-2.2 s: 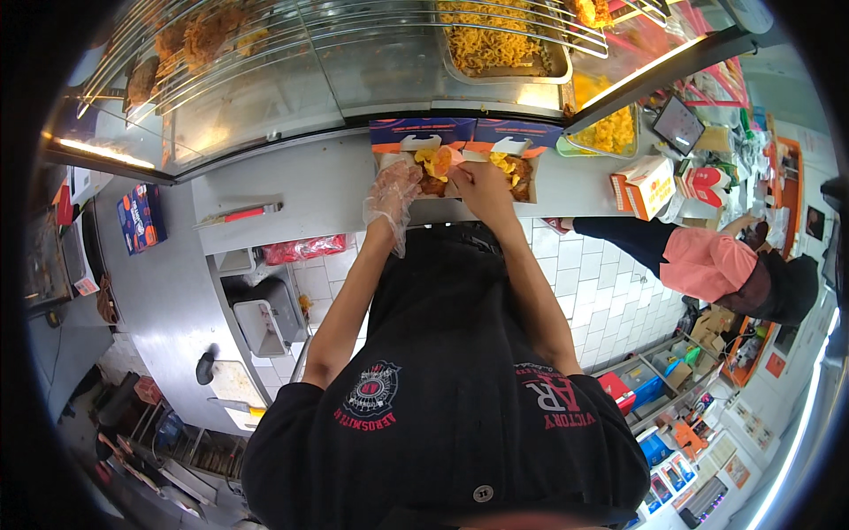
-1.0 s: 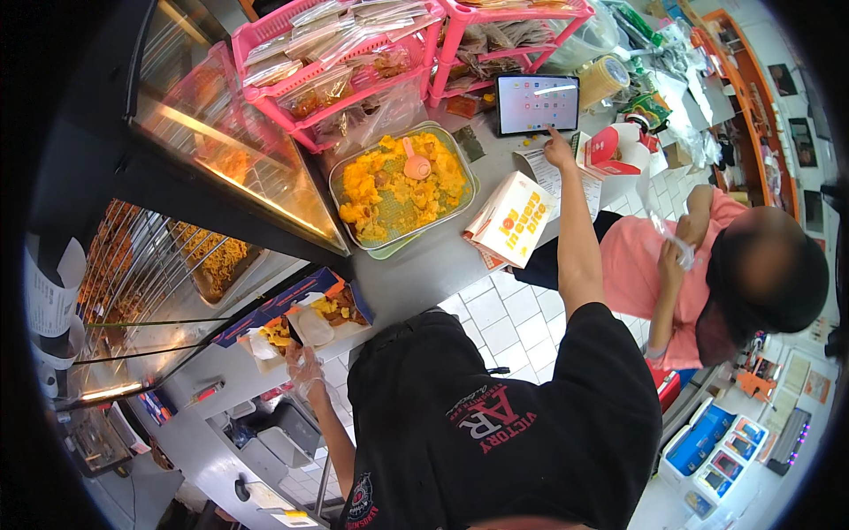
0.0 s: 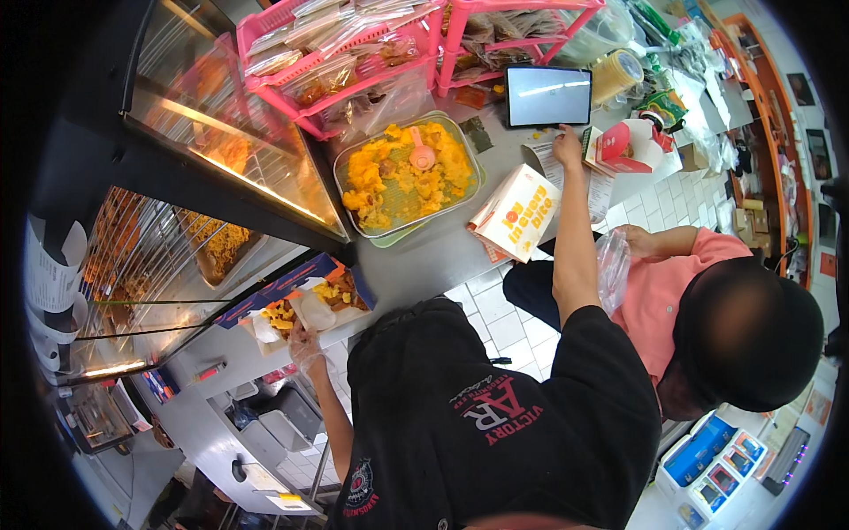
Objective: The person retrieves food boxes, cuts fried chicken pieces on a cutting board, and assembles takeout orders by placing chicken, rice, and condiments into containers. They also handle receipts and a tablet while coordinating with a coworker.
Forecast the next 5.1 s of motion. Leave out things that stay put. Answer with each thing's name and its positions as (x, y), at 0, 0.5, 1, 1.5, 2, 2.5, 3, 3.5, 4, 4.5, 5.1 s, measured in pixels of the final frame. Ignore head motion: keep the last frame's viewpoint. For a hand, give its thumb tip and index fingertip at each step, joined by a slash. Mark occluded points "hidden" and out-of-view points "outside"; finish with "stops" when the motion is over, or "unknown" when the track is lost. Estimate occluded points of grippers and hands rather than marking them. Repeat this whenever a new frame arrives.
open blue and orange meal box: (269, 318) (269, 314) (267, 316) (267, 316) (269, 315) (268, 316) (269, 317) (269, 315) (269, 316) (293, 307) (322, 295)
open blue and orange meal box: (328, 293) (328, 293) (328, 293) (328, 293) (328, 293) (328, 293) (328, 293) (328, 293) (328, 293) (356, 283) (391, 267)
left hand: (311, 331)/(300, 319) (310, 328)/(299, 318) (309, 329)/(298, 321) (309, 326)/(298, 318) (309, 326)/(299, 316) (311, 326)/(299, 318) (311, 326)/(300, 317) (312, 326)/(300, 318) (313, 324)/(302, 318) (347, 318)/(342, 317) (294, 311)/(288, 306)
right hand: (557, 138)/(562, 120) (555, 137)/(563, 119) (548, 135)/(554, 121) (544, 122)/(547, 111) (555, 128)/(556, 113) (553, 123)/(554, 109) (555, 127)/(560, 115) (558, 126)/(560, 111) (543, 112)/(553, 110) (394, 287)/(398, 268) (454, 259)/(468, 251)

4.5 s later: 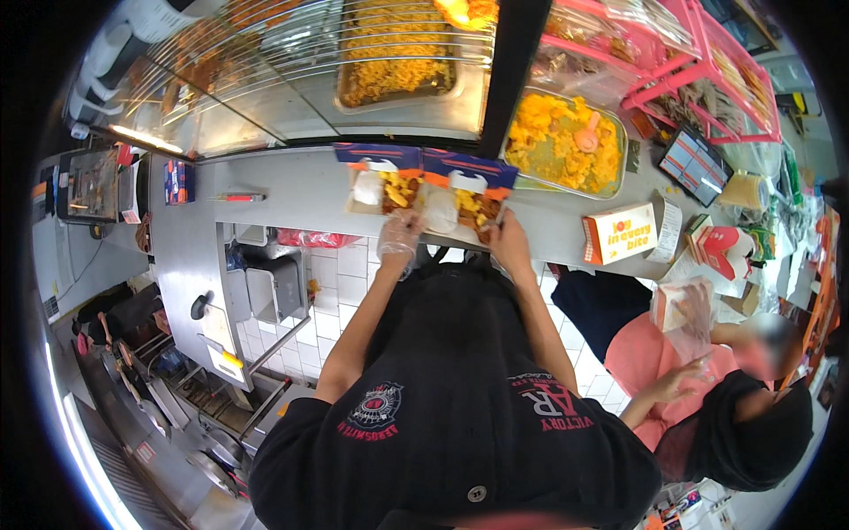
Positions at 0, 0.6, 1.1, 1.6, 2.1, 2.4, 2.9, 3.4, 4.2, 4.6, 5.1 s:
open blue and orange meal box: (381, 183) (426, 187) stops
open blue and orange meal box: (463, 199) (508, 206) stops
green sauce packet: hidden hidden hidden hidden hidden hidden (742, 130) hidden (497, 219) stops
green sauce packet: hidden hidden hidden hidden hidden hidden (737, 114) hidden (563, 232) (601, 233) (616, 177)
left hand: (423, 225)/(417, 222) (379, 187)/(374, 180) (390, 195)/(390, 188) (354, 206)/(356, 213) (345, 208)/(345, 214) (358, 193)/(357, 200) (358, 195)/(357, 202) (315, 217)/(318, 219) (310, 225)/(314, 222) (321, 214)/(323, 211) (312, 224)/(313, 224)
right hand: (489, 225)/(501, 212) (550, 237)/(563, 239) (680, 209)/(677, 205) unknown

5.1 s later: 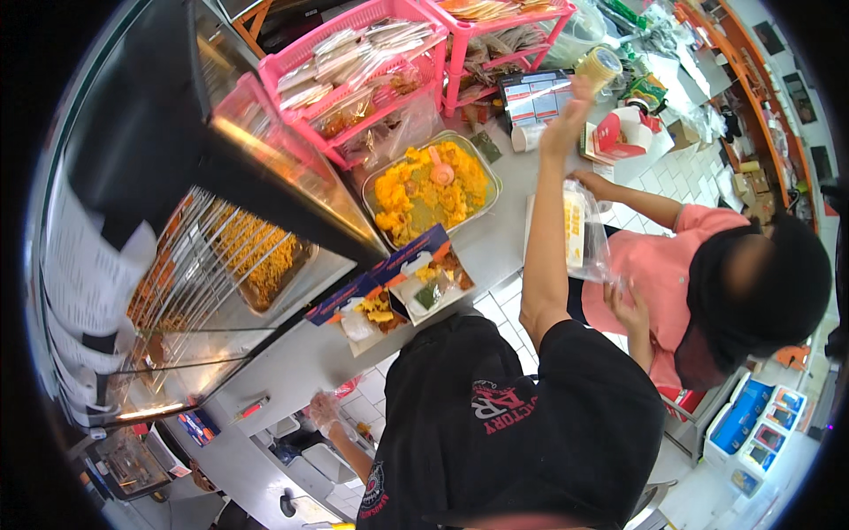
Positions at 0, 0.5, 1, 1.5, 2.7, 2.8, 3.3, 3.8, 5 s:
green sauce packet: (485, 182) (478, 143) (506, 145) (399, 304) hidden hidden hidden (602, 4) (369, 332)
left hand: (317, 391)/(318, 390) (345, 401)/(348, 401) (344, 398)/(348, 397) (345, 399)/(347, 397) (370, 402)/(372, 399) (376, 400)/(379, 397) (394, 400)/(402, 398) (386, 393)/(390, 385) (383, 386)/(387, 387)
right hand: (576, 97)/(580, 77) (488, 155)/(505, 149) (506, 150)/(515, 142) (410, 296)/(409, 290) (582, 37)/(575, 48) (586, 14)/(581, 25) (554, 56)/(554, 54) outside (376, 321)/(372, 310)

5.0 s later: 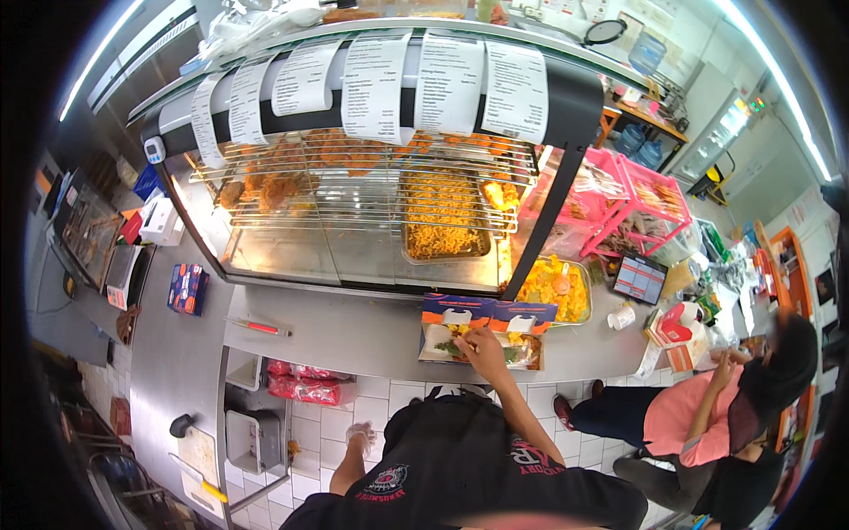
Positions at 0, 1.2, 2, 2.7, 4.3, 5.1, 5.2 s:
long white order receipt: (515, 91) (452, 59) (535, 310) (562, 359) (598, 388) (578, 387) (560, 379)
left hand: (370, 420)/(371, 423) (372, 414)/(371, 419) (395, 427)/(397, 433) (382, 421)/(378, 427) (437, 402)/(424, 410) (575, 357)/(566, 367) (579, 358)/(571, 372)
right hand: (460, 344)/(463, 334) (519, 92)/(557, 94) (540, 328)/(535, 320) (571, 377)/(577, 369) (616, 397)/(629, 385) (615, 375)/(620, 360) (604, 365)/(609, 352)

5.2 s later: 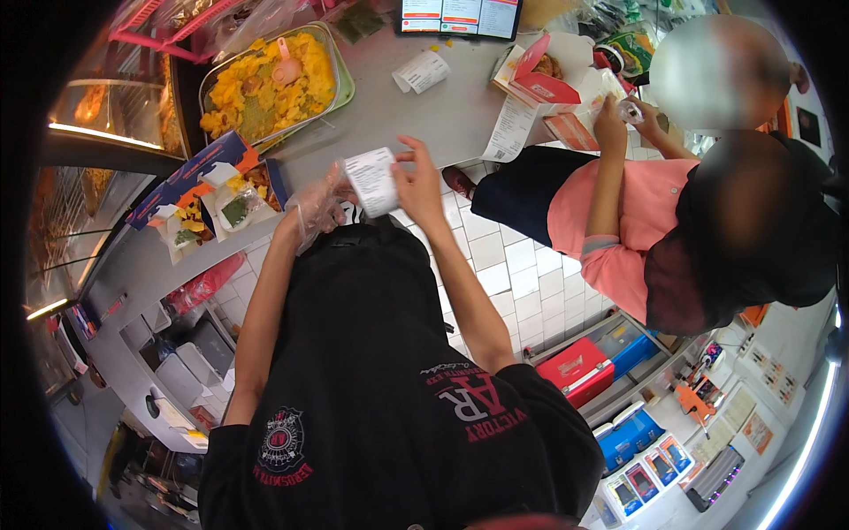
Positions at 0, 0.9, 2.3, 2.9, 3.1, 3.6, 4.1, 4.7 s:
long white order receipt: (373, 182) (319, 174) (329, 171) (334, 209) (339, 240) (364, 286) (392, 244) (388, 297)
curled white paper receipt: (421, 72) (433, 87) (441, 102) (459, 62) stops
left hand: (341, 168)/(354, 183) (287, 157)/(311, 158) (297, 150)/(321, 151) (309, 192)/(322, 200) (330, 227)/(330, 226) (268, 281)/(279, 267) (266, 356)/(280, 352) (254, 303)/(267, 300)
right hand: (393, 165)/(402, 139) (445, 68)/(449, 63) (458, 84)/(459, 80) (399, 161)/(399, 165) (372, 256)/(370, 256) (385, 278)/(440, 258) (403, 263)/(444, 250) (392, 305)/(399, 295)

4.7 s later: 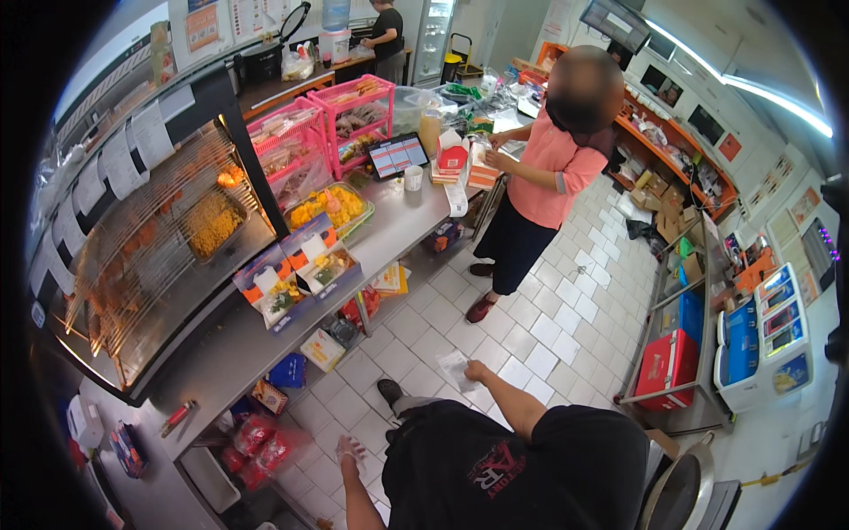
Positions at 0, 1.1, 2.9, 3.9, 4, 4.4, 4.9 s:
long white order receipt: (458, 370) (359, 300) (319, 329) (412, 293) (413, 290) (390, 249) (338, 279)
left hand: (338, 433)/(350, 436) (328, 342)/(343, 339) (305, 449)/(313, 441) (301, 356)/(314, 364) (295, 351)/(305, 360) (261, 332)/(263, 333) (246, 357)/(246, 361)
right hand: (464, 371)/(466, 366) (375, 306)/(368, 283) (332, 326)/(337, 320) (411, 295)/(418, 283) (412, 287)/(417, 270) (384, 258)/(386, 249) (337, 294)/(330, 289)

